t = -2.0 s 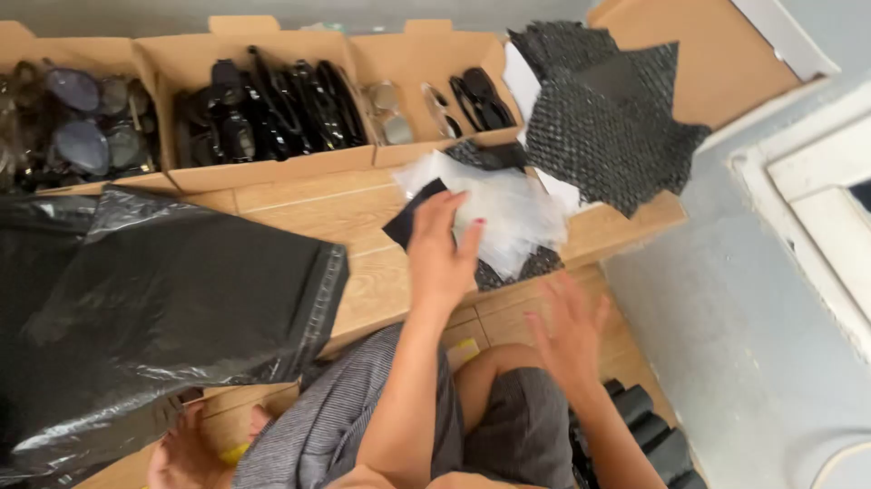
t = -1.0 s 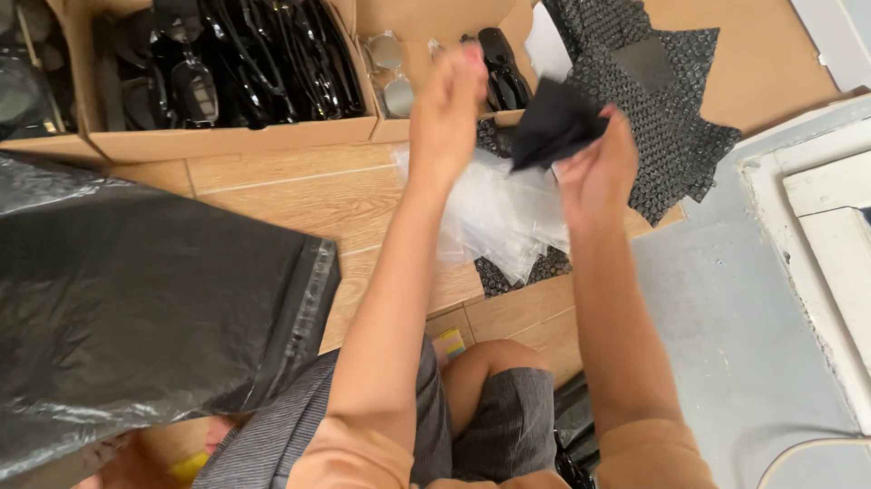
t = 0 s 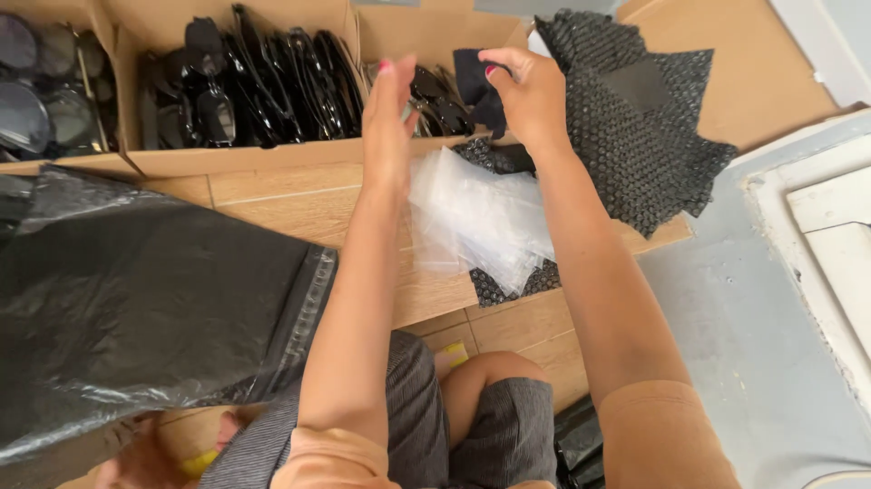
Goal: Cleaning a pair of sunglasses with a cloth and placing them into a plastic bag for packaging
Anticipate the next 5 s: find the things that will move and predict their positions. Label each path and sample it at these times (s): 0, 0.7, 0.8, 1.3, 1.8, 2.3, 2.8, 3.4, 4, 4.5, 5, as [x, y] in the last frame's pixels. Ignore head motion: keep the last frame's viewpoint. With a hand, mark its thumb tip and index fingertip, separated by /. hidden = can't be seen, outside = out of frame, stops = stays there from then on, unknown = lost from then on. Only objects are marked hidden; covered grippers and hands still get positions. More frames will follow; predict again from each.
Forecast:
black cleaning cloth: [479, 86] [456, 92] [457, 76] [490, 295] [529, 474] [630, 476] [406, 447] [403, 326] [439, 288] [393, 352] [376, 360]
black sunglasses: [444, 101] [434, 83] [435, 86] [438, 294] [601, 470] outside [414, 381] [391, 362] [424, 343] [411, 326] [387, 309]
left hand: [386, 71]/[414, 55] [365, 143]/[418, 118] [364, 146]/[414, 119] [358, 263]/[449, 210] [498, 414]/[566, 331] outside/[552, 341] [325, 400]/[378, 282] [398, 360]/[438, 276] [402, 385]/[431, 267] [401, 338]/[394, 260] [387, 309]/[389, 250]
right hand: [496, 69]/[480, 55] [466, 94]/[468, 85] [465, 80]/[464, 76] [457, 367]/[464, 291] outside/[478, 478] outside/[633, 418] outside/[358, 473] [413, 462]/[402, 354] [453, 362]/[431, 272] [408, 446]/[372, 384] [408, 478]/[354, 420]

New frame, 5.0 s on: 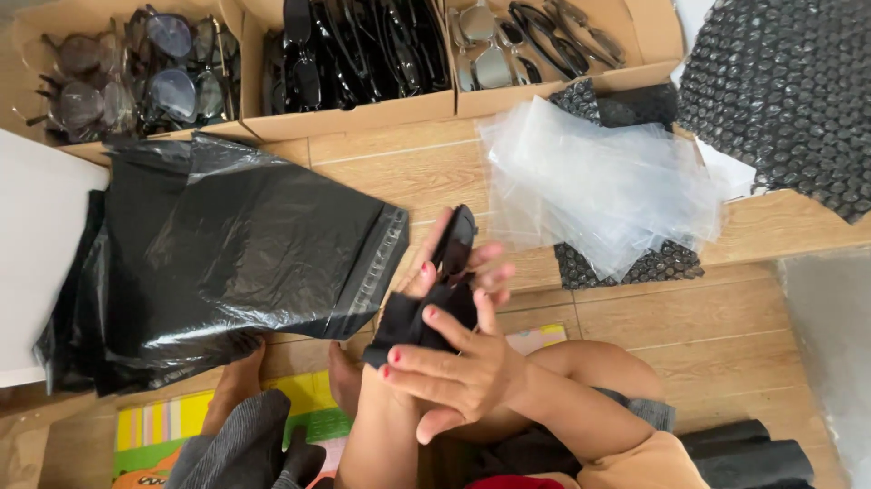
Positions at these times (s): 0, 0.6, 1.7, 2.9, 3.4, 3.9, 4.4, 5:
black cleaning cloth: [416, 323] [418, 334] [445, 301] [459, 339] [429, 345] [438, 347] [490, 291] [464, 328]
black sunglasses: [444, 274] [436, 271] [456, 268] [451, 300] [410, 295] [420, 298] [462, 327] [452, 338]
left hand: [431, 274]/[451, 213] [412, 271]/[433, 218] [436, 299]/[444, 235] [464, 278]/[459, 235] [404, 277]/[428, 261] [444, 281]/[432, 271] [455, 295]/[486, 316] [447, 314]/[437, 341]
right hand: [426, 444]/[385, 375] [444, 423]/[400, 362] [449, 385]/[445, 282] [465, 326]/[470, 308] [436, 342]/[436, 306] [440, 341]/[453, 310] [513, 365]/[476, 293] [482, 409]/[438, 322]

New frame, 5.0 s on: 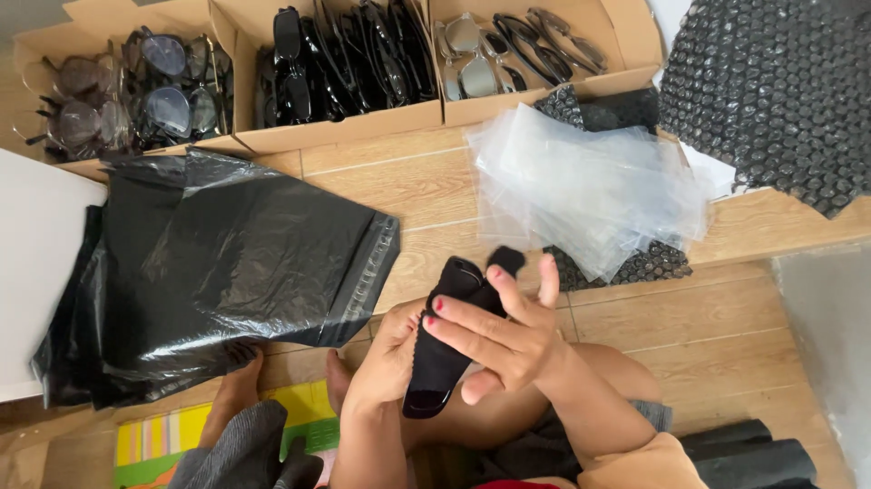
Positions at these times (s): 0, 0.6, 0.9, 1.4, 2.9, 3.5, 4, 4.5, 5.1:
black cleaning cloth: [455, 326] [474, 329] [505, 306] [397, 319] [412, 333] [479, 286] [492, 412] [452, 288] [454, 276]
black sunglasses: [444, 337] [441, 376] [442, 316] [379, 274] [401, 294] [444, 323] [422, 305] [433, 342] [431, 341]
left hand: [437, 313]/[430, 341] [447, 346]/[438, 365] [374, 263]/[436, 300] [344, 263]/[338, 217] [388, 271]/[407, 234] [440, 304]/[462, 274] [410, 278]/[442, 259] [429, 304]/[454, 278] [427, 308]/[449, 280]
right hand: [473, 405]/[429, 321] [493, 328]/[473, 296] [522, 296]/[529, 289] [413, 373]/[401, 348] [414, 418]/[397, 373] [487, 311]/[477, 260] [554, 463]/[535, 467] [480, 323]/[464, 252] [467, 328]/[450, 268]

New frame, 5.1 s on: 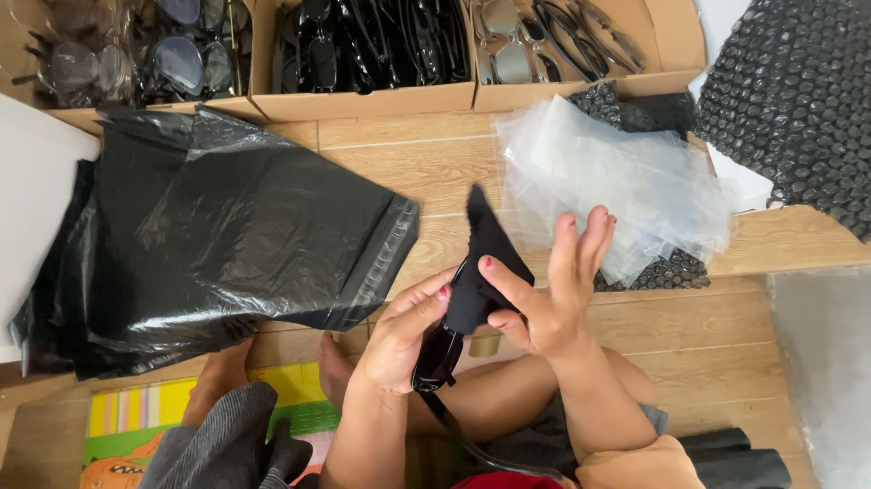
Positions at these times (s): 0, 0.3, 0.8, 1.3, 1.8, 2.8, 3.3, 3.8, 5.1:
black cleaning cloth: [483, 272] [473, 282] [409, 346] [492, 305] [550, 286] [586, 316] [565, 282] [471, 311] [511, 284]
black sunglasses: [445, 336] [440, 345] [421, 307] [469, 340] [502, 333] [477, 305] [465, 310] [448, 317] [428, 291]
left hand: [444, 301]/[468, 274] [446, 289]/[473, 270] [398, 276]/[438, 252] [481, 298]/[510, 297] [503, 296]/[525, 261] [470, 270]/[489, 248] [446, 264]/[473, 243] [423, 267]/[475, 271] [442, 264]/[436, 253]
right hand: [492, 326]/[479, 264] [480, 340]/[458, 291] [447, 386]/[405, 348] [478, 358]/[494, 304] [518, 283]/[541, 254] [588, 285]/[580, 289] [552, 348]/[551, 248] [543, 347]/[467, 296] [542, 269]/[538, 280]

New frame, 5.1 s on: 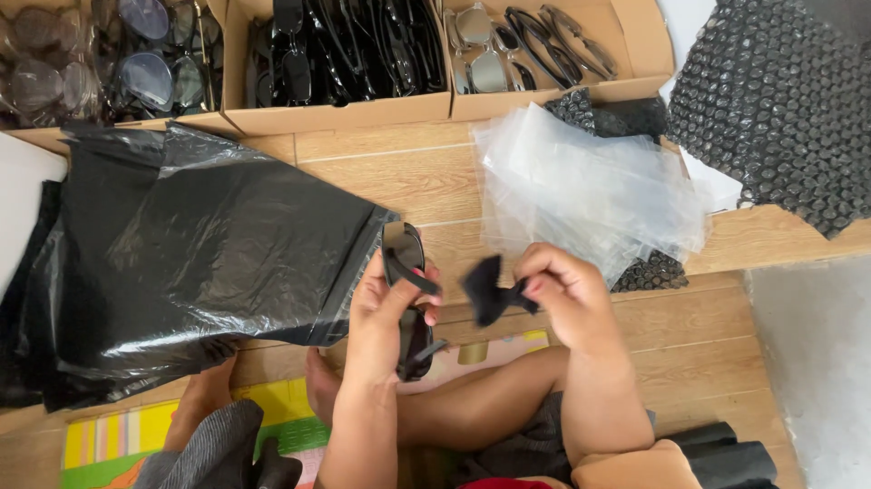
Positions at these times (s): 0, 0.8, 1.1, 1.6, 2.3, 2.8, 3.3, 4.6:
black cleaning cloth: [493, 291] [434, 297] [444, 282] [432, 284] [430, 303] [443, 312] [436, 284] [434, 294]
black sunglasses: [410, 302] [422, 327] [425, 333] [424, 324] [421, 330] [423, 342] [427, 335] [430, 311]
left hand: [422, 274]/[416, 263] [370, 262]/[455, 265] [389, 284]/[456, 286] [400, 280]/[449, 273] [401, 283]/[448, 281] [402, 278]/[458, 286] [398, 282]/[454, 306] [407, 270]/[432, 272]
right hand: [522, 275]/[520, 286] [471, 356]/[431, 312] [474, 351]/[443, 290] [453, 351]/[424, 307] [463, 354]/[432, 315] [471, 370]/[446, 321] [451, 347]/[424, 300] [448, 328]/[418, 312]

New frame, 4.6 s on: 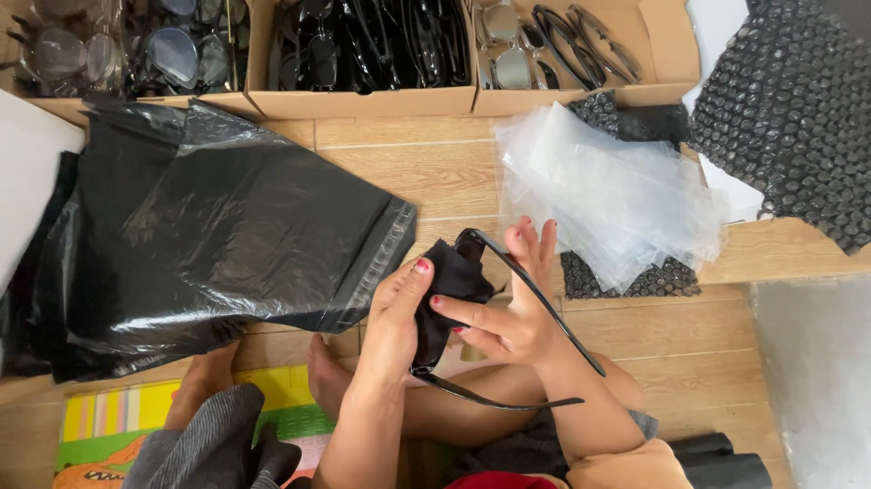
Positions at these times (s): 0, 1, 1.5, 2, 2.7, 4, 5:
black cleaning cloth: [450, 289] [449, 270] [425, 308] [424, 327] [417, 314] [609, 276] [479, 296]
black sunglasses: [444, 306] [431, 269] [417, 278] [425, 280] [424, 274] [521, 301] [511, 239]
left hand: [423, 264]/[448, 267] [385, 253]/[431, 223] [355, 260]/[404, 237] [372, 263]/[420, 244] [348, 261]/[411, 233] [440, 306]/[460, 289] [441, 288]/[447, 293]
right hand: [463, 324]/[434, 306] [460, 351]/[430, 291] [464, 278]/[473, 237] [458, 359]/[430, 338] [446, 345]/[432, 312] [620, 238]/[576, 229] [475, 390]/[458, 309]

